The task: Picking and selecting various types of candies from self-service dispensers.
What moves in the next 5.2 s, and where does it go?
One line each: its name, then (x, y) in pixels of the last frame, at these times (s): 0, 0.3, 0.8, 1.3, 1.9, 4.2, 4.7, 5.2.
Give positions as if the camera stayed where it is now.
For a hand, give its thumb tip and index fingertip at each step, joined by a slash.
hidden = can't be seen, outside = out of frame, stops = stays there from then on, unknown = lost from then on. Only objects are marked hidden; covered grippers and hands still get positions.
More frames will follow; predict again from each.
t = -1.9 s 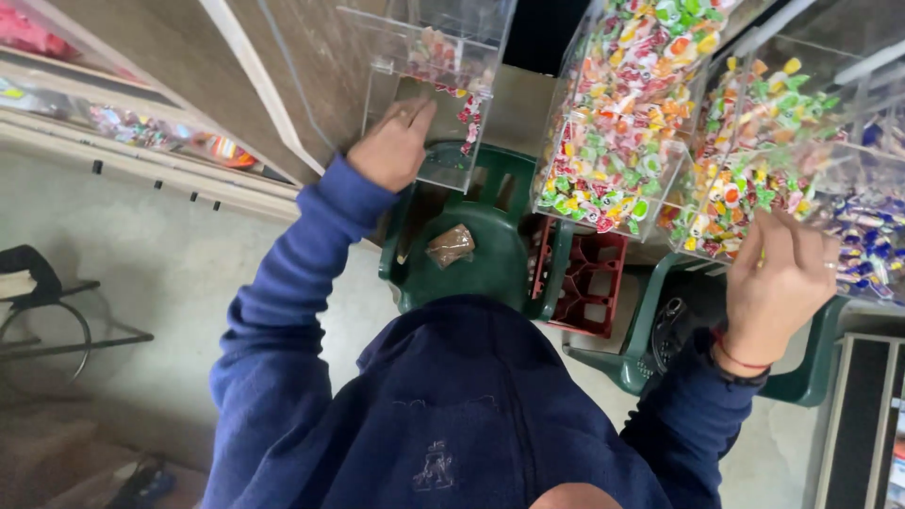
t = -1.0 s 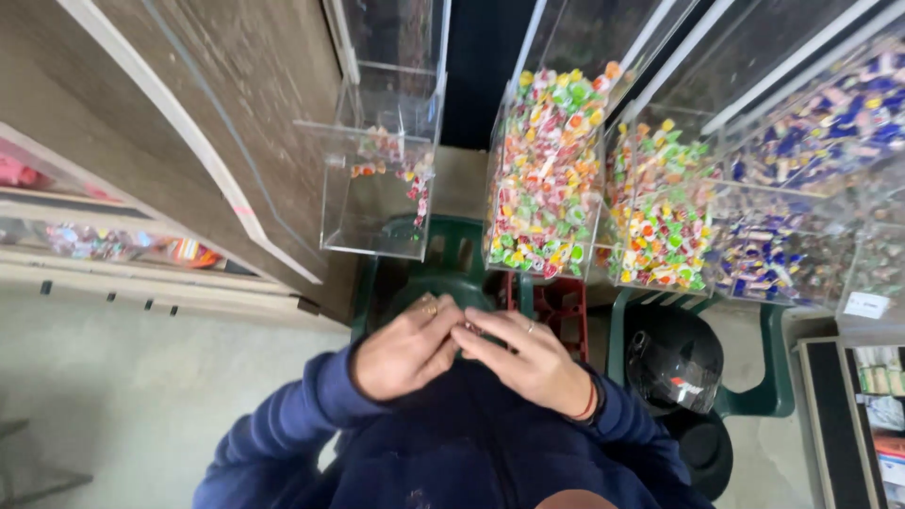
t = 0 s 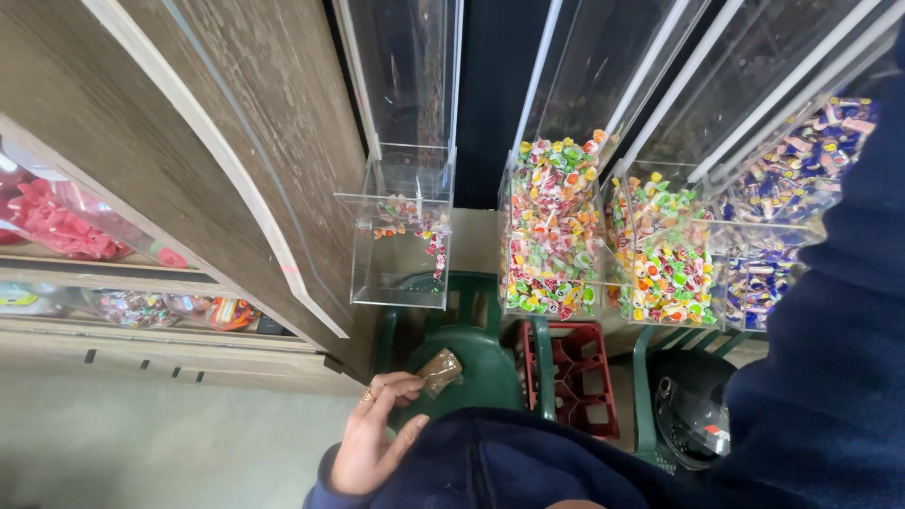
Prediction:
left hand: (426, 418)/(419, 385) (422, 406)/(416, 375) (385, 287)/(386, 264) (391, 258)/(394, 232) (387, 252)/(385, 248) (407, 309)/(411, 297) (412, 269)/(410, 254) (421, 254)/(410, 240)

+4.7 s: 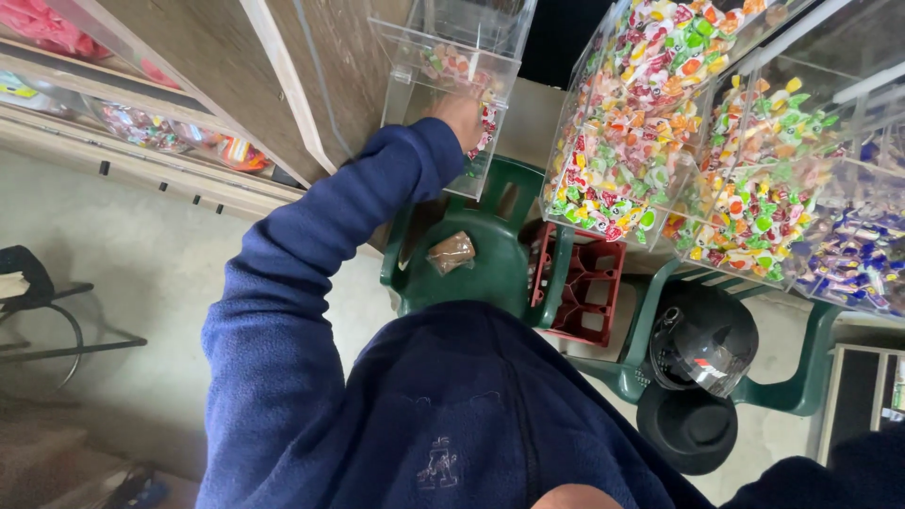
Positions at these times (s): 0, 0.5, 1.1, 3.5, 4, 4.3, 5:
bunch of red wrapped candies: hidden hidden (454, 174) (465, 174) (654, 328) hidden hidden
left hand: (473, 122)/(473, 102) (486, 106)/(476, 85) (455, 185)/(438, 175) (465, 175)/(462, 161) (638, 324)/(651, 311) (755, 228)/(778, 210) (577, 301)/(596, 293)

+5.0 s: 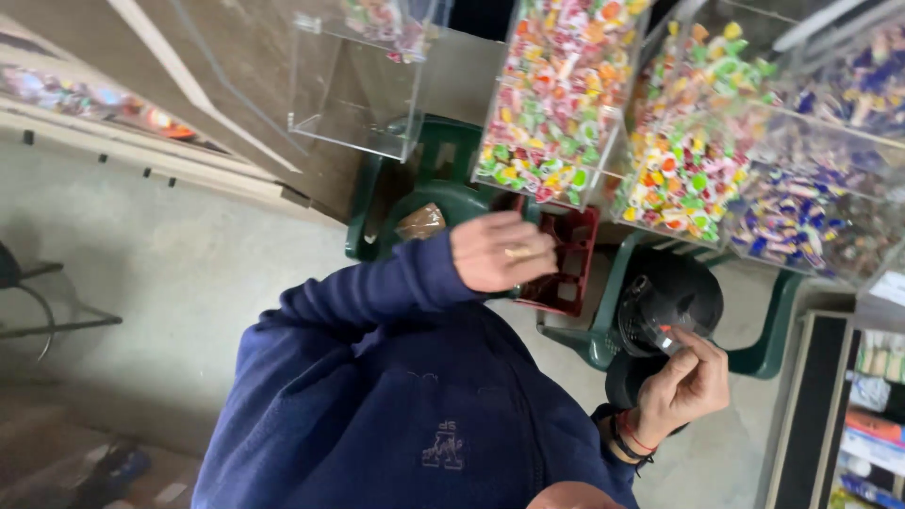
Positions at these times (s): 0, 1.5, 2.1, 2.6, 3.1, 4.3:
green wrapped candy: hidden (463, 263) (759, 199) hidden hidden hidden
orange wrapped candy: hidden (408, 142) (408, 142) (408, 142) (386, 124) hidden
left hand: (533, 265)/(550, 256) (471, 272)/(481, 253) (521, 316)/(539, 290) (429, 225)/(442, 215) (379, 122)/(382, 113) (456, 303)/(461, 267)
right hand: (695, 341)/(682, 331) (533, 297)/(538, 278) (777, 220)/(783, 212) (742, 203)/(733, 194) (673, 263)/(673, 263) (737, 197)/(730, 188)

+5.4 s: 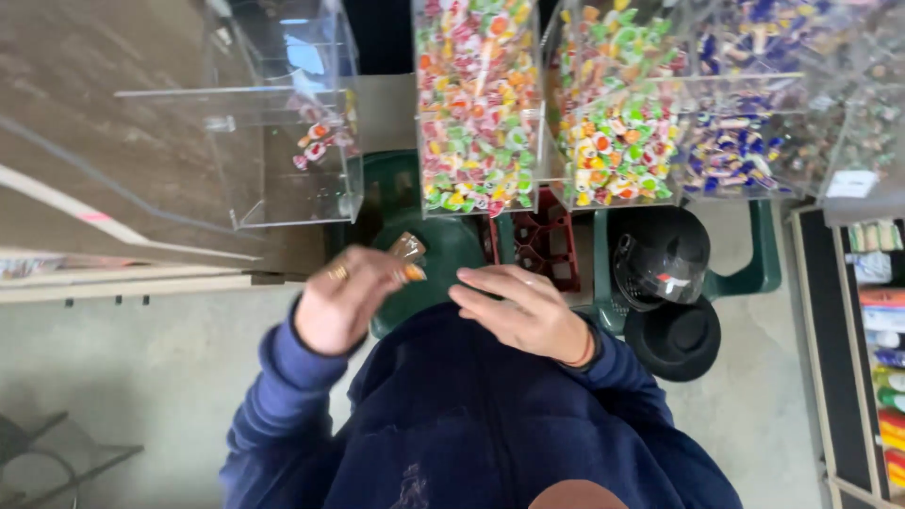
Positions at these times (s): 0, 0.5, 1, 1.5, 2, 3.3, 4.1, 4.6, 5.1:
orange wrapped candy: (412, 273) (633, 178) (607, 110) hidden hidden hidden hidden hidden hidden
red and white wrapped candy: (311, 153) (311, 153) (311, 153) (306, 161) (301, 170) hidden hidden hidden hidden
orange wrapped candy: hidden hidden hidden hidden (306, 126) (306, 126) (454, 300) (654, 138) hidden
left hand: (396, 275)/(395, 264) (445, 318)/(432, 270) (376, 283)/(370, 269) (327, 171)/(314, 131) (306, 183)/(292, 172) (290, 151)/(287, 147) (428, 319)/(421, 315) (445, 327)/(434, 296) (338, 234)/(321, 210)
right hand: (469, 299)/(462, 285) (654, 188)/(655, 186) (625, 130)/(607, 122) (607, 189)/(607, 187) (522, 284)/(525, 277) (505, 289)/(506, 285) (471, 331)/(463, 302) (669, 140)/(665, 127) (640, 153)/(637, 143)

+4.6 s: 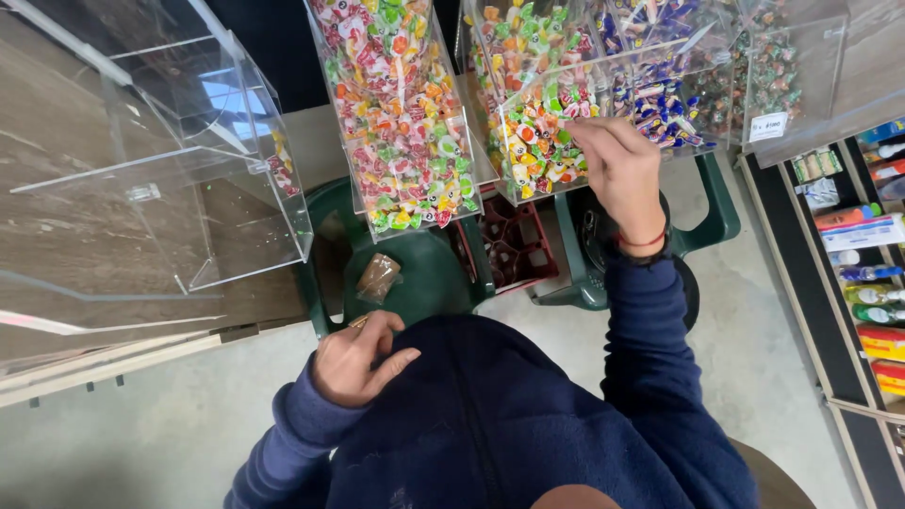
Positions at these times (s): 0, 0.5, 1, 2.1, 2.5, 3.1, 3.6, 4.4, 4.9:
yellow wrapped candy: hidden hidden hidden (270, 236) (424, 351) hidden hidden hidden hidden
red and white wrapped candy: hidden hidden hidden (227, 219) (227, 219) (227, 219) (289, 262) (414, 348) (578, 151)
left hand: (412, 354)/(395, 327) (286, 285)/(262, 266) (261, 190)/(265, 168) (269, 238)/(262, 237) (416, 358)/(406, 348) (239, 269)/(235, 254) (246, 205)/(234, 193) (403, 351)/(396, 338) (430, 360)/(402, 327)
right hand: (583, 132)/(575, 122) (562, 148)/(557, 140) (555, 232)/(555, 223) (459, 309)/(460, 296) (446, 352)/(436, 341) (573, 129)/(565, 124) (542, 189)/(543, 180) (425, 358)/(414, 337) (584, 151)/(594, 151)

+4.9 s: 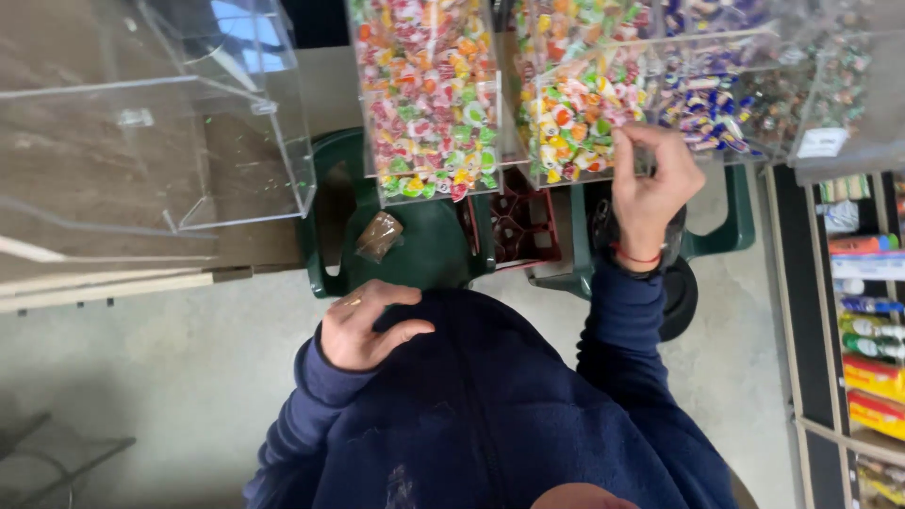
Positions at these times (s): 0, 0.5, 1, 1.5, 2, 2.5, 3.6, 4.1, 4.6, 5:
left hand: (425, 327)/(401, 289) (247, 164)/(243, 118) (275, 93)/(271, 66) (287, 99)/(288, 56) (267, 111)/(264, 75) (280, 109)/(288, 82) (285, 123)/(288, 90) (258, 213)/(254, 198) (293, 187)/(289, 142) (290, 190)/(314, 156)
right hand: (620, 129)/(631, 130) (465, 256)/(469, 252) (286, 241)/(263, 213) (294, 232)/(264, 212) (294, 230)/(265, 214) (297, 229)/(264, 212) (312, 233)/(278, 218) stops

